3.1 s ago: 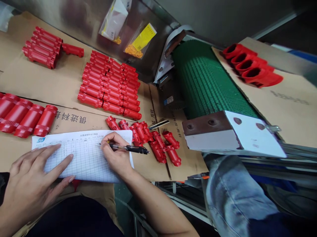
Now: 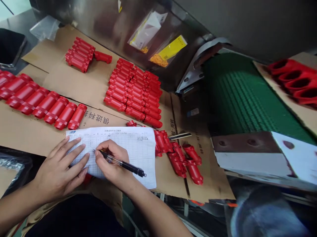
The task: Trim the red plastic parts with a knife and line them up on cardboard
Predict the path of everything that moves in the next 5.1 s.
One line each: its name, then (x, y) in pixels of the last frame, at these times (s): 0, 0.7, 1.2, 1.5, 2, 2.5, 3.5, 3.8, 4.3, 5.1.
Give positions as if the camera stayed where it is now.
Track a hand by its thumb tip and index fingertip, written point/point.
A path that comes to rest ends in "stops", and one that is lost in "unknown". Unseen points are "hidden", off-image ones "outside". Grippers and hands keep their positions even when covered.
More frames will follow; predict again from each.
black ballpoint pen: (122, 164) (118, 164) (118, 164) (131, 156) (146, 161) (151, 164) (148, 162) (134, 157) (139, 157) (138, 158)
white paper record form: (112, 156) (110, 155) (110, 155) (109, 155) (107, 156) (106, 155) (99, 159) (100, 157) stops
left hand: (83, 165)/(90, 157) (83, 164)/(88, 155) (83, 164)/(88, 155) (84, 164)/(89, 156) (86, 166)/(90, 158) (89, 163)/(95, 153) (107, 172)/(104, 158) (108, 166)/(110, 147) (109, 164)/(110, 149) (108, 162)/(109, 149)
right hand: (97, 152)/(96, 154) (96, 150)/(94, 154) (96, 150)/(94, 155) (108, 143)/(109, 148) (122, 147)/(124, 148) (126, 151)/(125, 154) (122, 148)/(123, 151) (114, 146)/(113, 144) (116, 143)/(115, 147) (115, 144)/(114, 147)

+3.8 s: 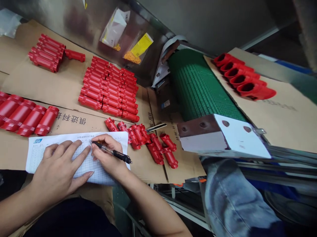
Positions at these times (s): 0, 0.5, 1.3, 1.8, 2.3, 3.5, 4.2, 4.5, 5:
black ballpoint pen: (112, 152) (117, 152) stops
right hand: (92, 145)/(91, 143) (94, 142)/(94, 146) (93, 143)/(92, 146) (94, 143)/(93, 146) (94, 142)/(93, 146) (98, 143)/(97, 144) (95, 142)/(95, 146) stops

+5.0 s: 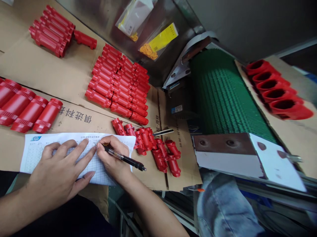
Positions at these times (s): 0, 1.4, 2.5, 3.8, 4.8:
black ballpoint pen: (122, 158) (123, 157) (122, 158) (131, 149) (129, 151)
left hand: (90, 167)/(93, 148) (91, 167)/(94, 147) (90, 166)/(94, 147) (86, 167)/(90, 152) (93, 177)/(91, 155)
right hand: (98, 144)/(98, 148) (100, 143)/(98, 146) (100, 144)/(98, 147) (109, 137)/(109, 140) (107, 138)/(108, 142)

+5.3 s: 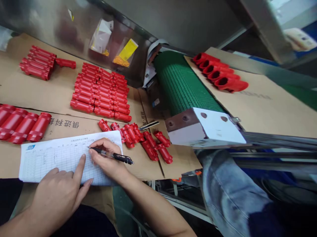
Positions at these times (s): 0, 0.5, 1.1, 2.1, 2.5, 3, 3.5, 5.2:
black ballpoint pen: (112, 155) (111, 162) (111, 163) (110, 163) (110, 163) (110, 163) (116, 161) (111, 172)
white paper record form: (72, 159) (73, 161) (76, 161) (76, 162) (76, 162) (75, 162) (75, 162) (80, 158)
left hand: (88, 175)/(84, 156) (85, 177)/(84, 159) (86, 176)/(84, 161) (86, 176)/(84, 161) (86, 177)/(84, 161) (86, 176)/(83, 160) (87, 176)/(85, 158) (68, 176)/(69, 159)
right hand: (92, 149)/(91, 149) (90, 156)/(91, 158) (90, 154)/(89, 158) (89, 154)/(89, 158) (89, 153)/(89, 159) (90, 153)/(89, 157) (92, 153)/(92, 156) (96, 151)/(92, 146)

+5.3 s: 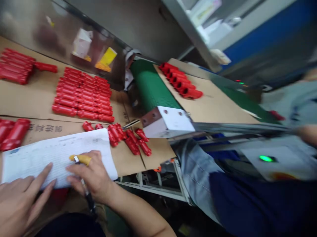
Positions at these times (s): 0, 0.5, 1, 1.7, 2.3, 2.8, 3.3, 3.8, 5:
black ballpoint pen: (85, 188) (135, 172) (117, 186) (98, 157) (94, 163) (107, 155) stops
white paper record form: (60, 161) (65, 162) (68, 162) (70, 160) (68, 161) (66, 160) (67, 161) (67, 161) (70, 161)
right hand: (68, 176)/(67, 169) (130, 155)/(130, 146) (106, 174)/(106, 160) (76, 154)/(77, 157) (75, 156)/(73, 160) (88, 147)/(88, 151) (88, 148)/(87, 152) (88, 148)/(87, 152) (89, 151)/(88, 156)

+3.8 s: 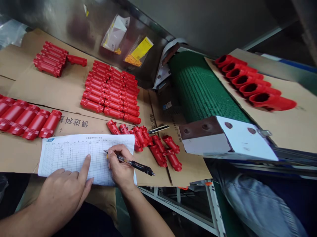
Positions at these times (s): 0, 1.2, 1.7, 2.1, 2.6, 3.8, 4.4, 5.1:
black ballpoint pen: (130, 163) (132, 164) (124, 166) (115, 169) (114, 170) (108, 146) (116, 135) (142, 144)
white paper record form: (87, 159) (90, 159) (89, 159) (89, 159) (88, 159) (88, 163) (97, 156) (99, 160)
left hand: (88, 173)/(88, 156) (87, 174)/(88, 156) (89, 175)/(88, 159) (90, 176)/(89, 160) (90, 177)/(88, 162) (87, 178)/(88, 159) (73, 180)/(80, 165) (73, 179)/(80, 166)
right hand: (109, 150)/(108, 153) (111, 154)/(109, 159) (102, 155)/(100, 157) (95, 156)/(93, 160) (94, 157)/(93, 160) (99, 139)/(99, 135) (109, 125)/(108, 125) (123, 129)/(115, 122)

